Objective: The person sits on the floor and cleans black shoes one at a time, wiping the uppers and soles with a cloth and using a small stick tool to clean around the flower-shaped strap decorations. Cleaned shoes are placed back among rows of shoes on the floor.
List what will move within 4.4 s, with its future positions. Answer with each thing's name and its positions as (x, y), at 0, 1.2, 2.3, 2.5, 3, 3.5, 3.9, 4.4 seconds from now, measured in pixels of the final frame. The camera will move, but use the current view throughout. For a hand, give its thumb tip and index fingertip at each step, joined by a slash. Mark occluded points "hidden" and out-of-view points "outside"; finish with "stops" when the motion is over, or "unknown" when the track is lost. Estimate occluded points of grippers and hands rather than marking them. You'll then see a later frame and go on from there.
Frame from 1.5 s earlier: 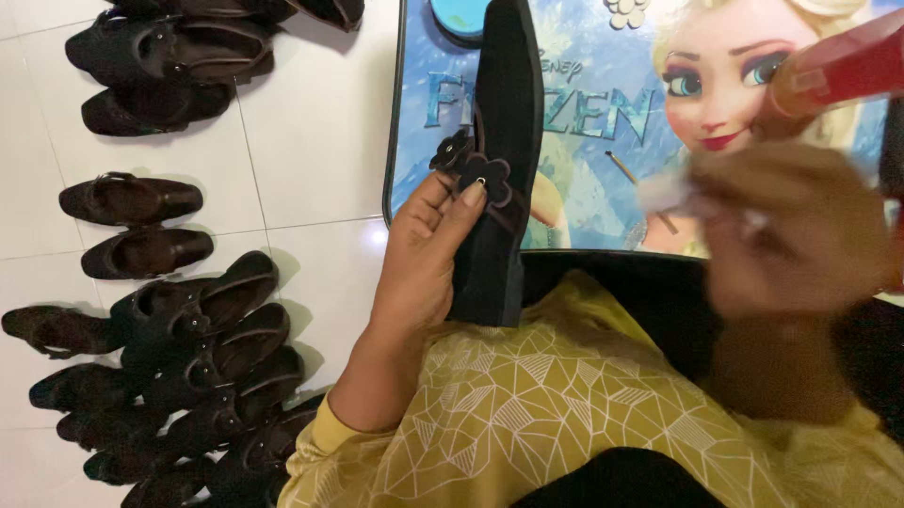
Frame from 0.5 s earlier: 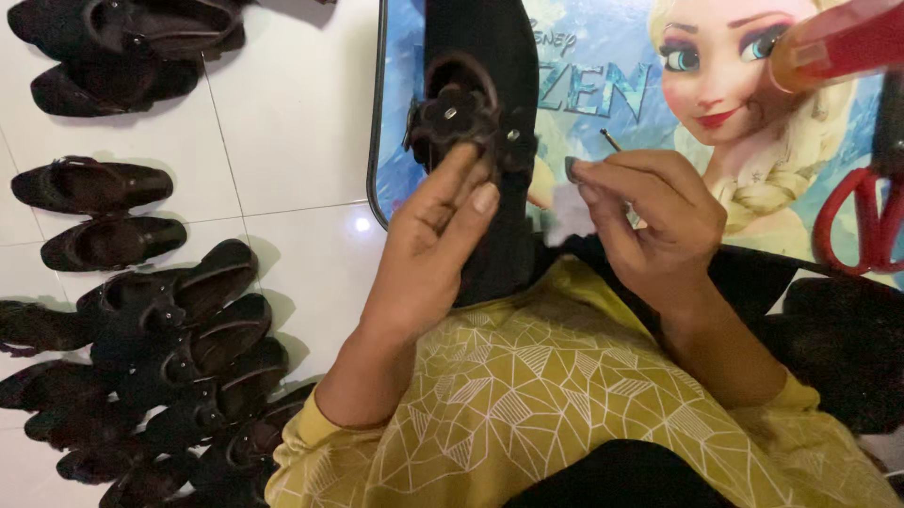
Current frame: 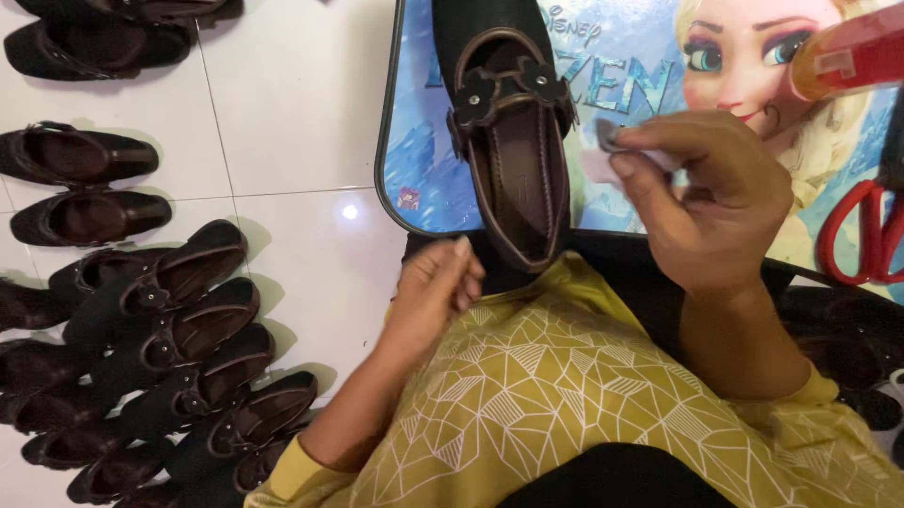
black shoe with flower strap: (506, 113) (521, 114) (566, 146) (577, 141) (613, 141) (617, 136) (615, 148) (620, 152)
small white cloth: (605, 158) (556, 194) (583, 284) (628, 262) (635, 130) (656, 162) (671, 185) (690, 215)
left hand: (454, 237)/(479, 265) (491, 213)/(555, 222) (529, 247)/(519, 215) (551, 251)/(524, 218) (597, 259)/(501, 179) (597, 267)/(503, 204) (597, 264)/(486, 198) (589, 268)/(509, 208)
right hand: (605, 161)/(615, 137) (584, 180)/(581, 168) (608, 302)/(590, 294) (649, 236)/(633, 220) (634, 160)/(635, 133) (580, 233)/(578, 203) (588, 237)/(587, 220) (745, 166)/(756, 152)

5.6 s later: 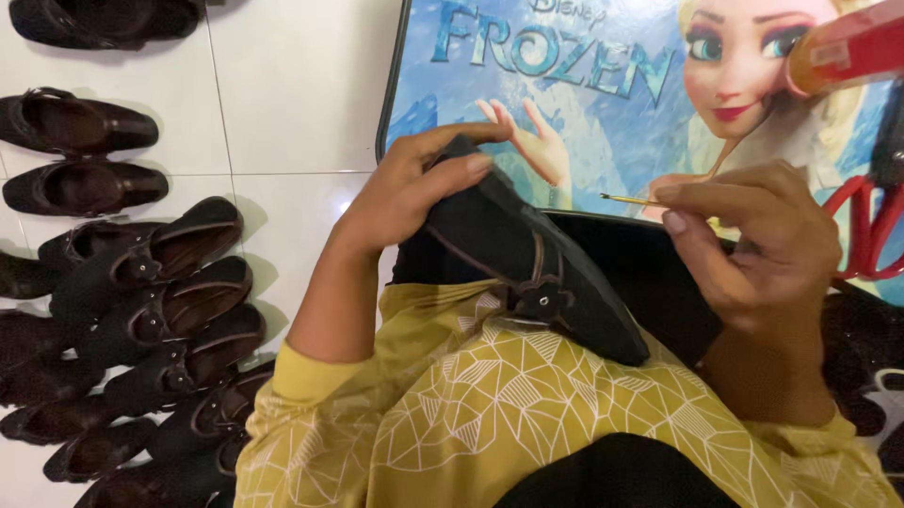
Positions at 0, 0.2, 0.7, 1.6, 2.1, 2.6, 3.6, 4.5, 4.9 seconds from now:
black shoe with flower strap: (530, 261) (540, 251) (542, 246) (539, 242) (491, 193) (493, 193) (573, 111) (574, 112) (608, 132)
small white cloth: (784, 152) (784, 152) (784, 152) (784, 152) (784, 152) (784, 152) (776, 163) (778, 155) (757, 142)
thin wooden stick tool: (650, 202) (602, 211) (583, 208) (622, 199) (646, 218) (699, 177) hidden (671, 154) (671, 154)
left hand: (476, 161)/(498, 137) (503, 150)/(524, 132) (504, 151)/(522, 124) (497, 150)/(517, 120) (387, 113)/(413, 79) (377, 88)/(398, 70) (625, 165)/(630, 94) (676, 172)/(706, 50) (686, 167)/outside
right hand: (665, 208)/(665, 194) (621, 216)/(616, 200) (604, 218)/(593, 204) (637, 209)/(611, 201) (653, 232)/(653, 212) (689, 176)/(694, 155) (788, 160)/(816, 135) (765, 147)/(776, 133) (759, 143)/(805, 108)

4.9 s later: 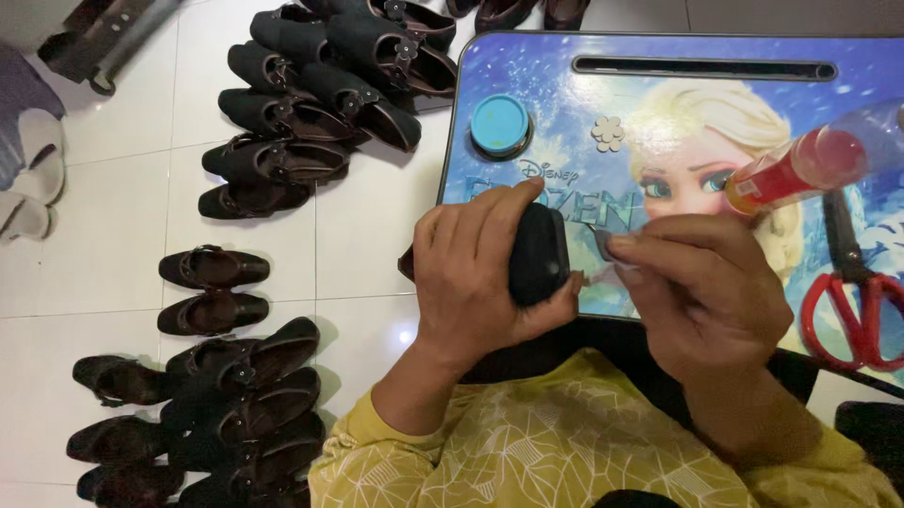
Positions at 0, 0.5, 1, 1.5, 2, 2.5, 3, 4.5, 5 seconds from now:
black shoe with flower strap: (516, 254) (531, 259) (526, 256) (505, 253) (511, 300) (544, 307) (549, 303) (554, 297) (564, 278)
small white cloth: (610, 254) (579, 254) (580, 278) (586, 237) (592, 230) (558, 245) (673, 273) (608, 399) (633, 349)
left hand: (578, 272)/(528, 180) (596, 282)/(554, 188) (586, 287)/(551, 194) (553, 285)/(517, 187) (454, 183)/(506, 165) (519, 189)/(560, 176) (522, 190)/(556, 178) (518, 197)/(545, 190) (527, 191)/(566, 174)
right hand: (620, 254)/(626, 234) (584, 265)/(583, 248) (585, 262)/(587, 252) (592, 221)/(591, 213) (615, 210)/(608, 199) (568, 267)/(560, 253) (684, 261)/(671, 257) (608, 394)/(599, 384) (621, 327)/(612, 321)

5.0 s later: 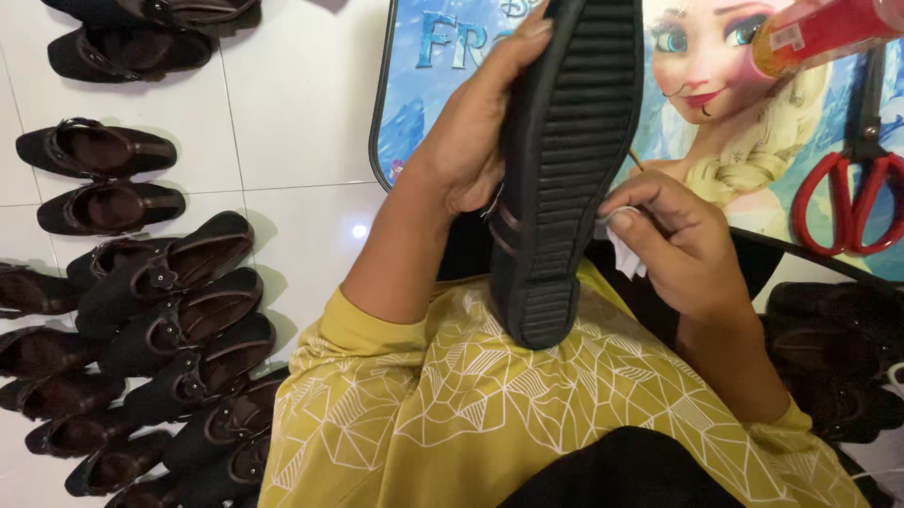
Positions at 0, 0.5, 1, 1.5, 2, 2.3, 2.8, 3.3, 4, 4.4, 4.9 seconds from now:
black shoe with flower strap: (562, 162) (543, 182) (561, 193) (511, 158) (500, 163) (500, 98) (689, 47) (633, 86) (585, 104) (604, 97) (621, 56)
small white cloth: (626, 247) (529, 257) (621, 102) (710, 162) (613, 235) (644, 197) (671, 199) (671, 166) (612, 240) (621, 186) (625, 160)
left hand: (529, 32)/(580, 12) (541, 46)/(553, 14) (536, 44)/(574, 5) (423, 49)/(509, 15) (402, 63)/(494, 21) (427, 14)/outside (679, 67)/outside (562, 176)/(563, 163) (532, 154)/(555, 153) (556, 157)/(567, 157) (573, 176)/(566, 156)
right hand: (620, 222)/(611, 215) (552, 269)/(541, 252) (625, 56)/(621, 43) (744, 83)/(727, 96) (606, 227)/(607, 211) (621, 172)/(627, 152) (705, 148)/(696, 143) (723, 98)/(717, 75) (617, 203)/(621, 188) (614, 179)/(623, 156) (634, 154)/(639, 132)

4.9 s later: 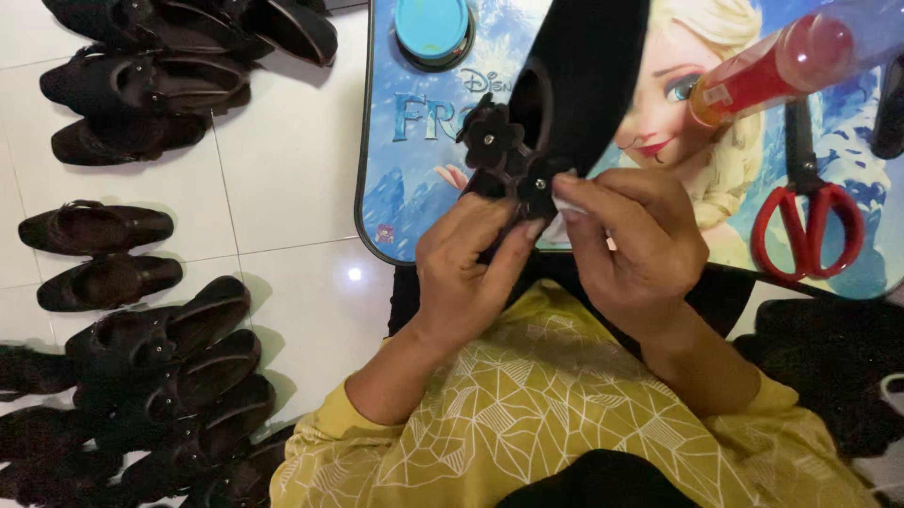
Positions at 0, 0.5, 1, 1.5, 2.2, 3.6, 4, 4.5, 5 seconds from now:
black shoe with flower strap: (551, 120) (461, 114) (473, 147) (483, 156) (495, 163) (526, 176) (569, 170) (517, 228) (247, 258)
small white cloth: (568, 205) (587, 233) (562, 245) (571, 172) (540, 211) (502, 245) (557, 288) (541, 361) (476, 271)
left hand: (526, 222)/(517, 206) (468, 186)/(457, 171) (512, 210)/(488, 168) (435, 267)/(383, 218) (404, 245)/(480, 246) (434, 243)/(485, 235) (529, 291)/(507, 250) (455, 268)/(457, 213) (66, 319)/(78, 276)
right hand: (576, 199)/(574, 181) (588, 205)/(582, 197) (555, 231)/(549, 214) (555, 175)/(553, 151) (529, 208)/(522, 188) (508, 260)/(491, 249) (559, 279)/(553, 268) (552, 352)/(538, 350) (473, 249)/(487, 252)

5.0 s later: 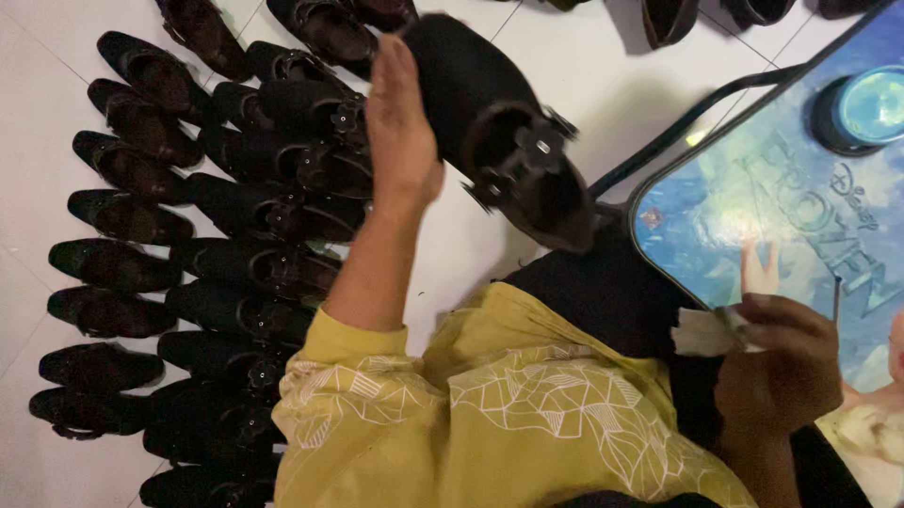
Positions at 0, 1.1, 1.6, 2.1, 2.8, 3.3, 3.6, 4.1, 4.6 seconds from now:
black shoe with flower strap: (494, 134) (364, 79) stops
black shoe with flower strap: outside outside outside outside (854, 307) (820, 282) (843, 286) (848, 284) (794, 274)
small white cloth: (709, 332) (710, 338) (707, 339) outside outside hidden hidden hidden hidden
left hand: (396, 52)/(411, 24) outside outside outside (719, 397)/(757, 380) (702, 366)/(735, 339) (726, 373)/(765, 322) (763, 286)/(783, 257) (818, 224)/(799, 197)
right hand: (730, 315)/(743, 329) (738, 323)/(740, 313) (735, 333)/(729, 322) outside outside outside outside outside outside

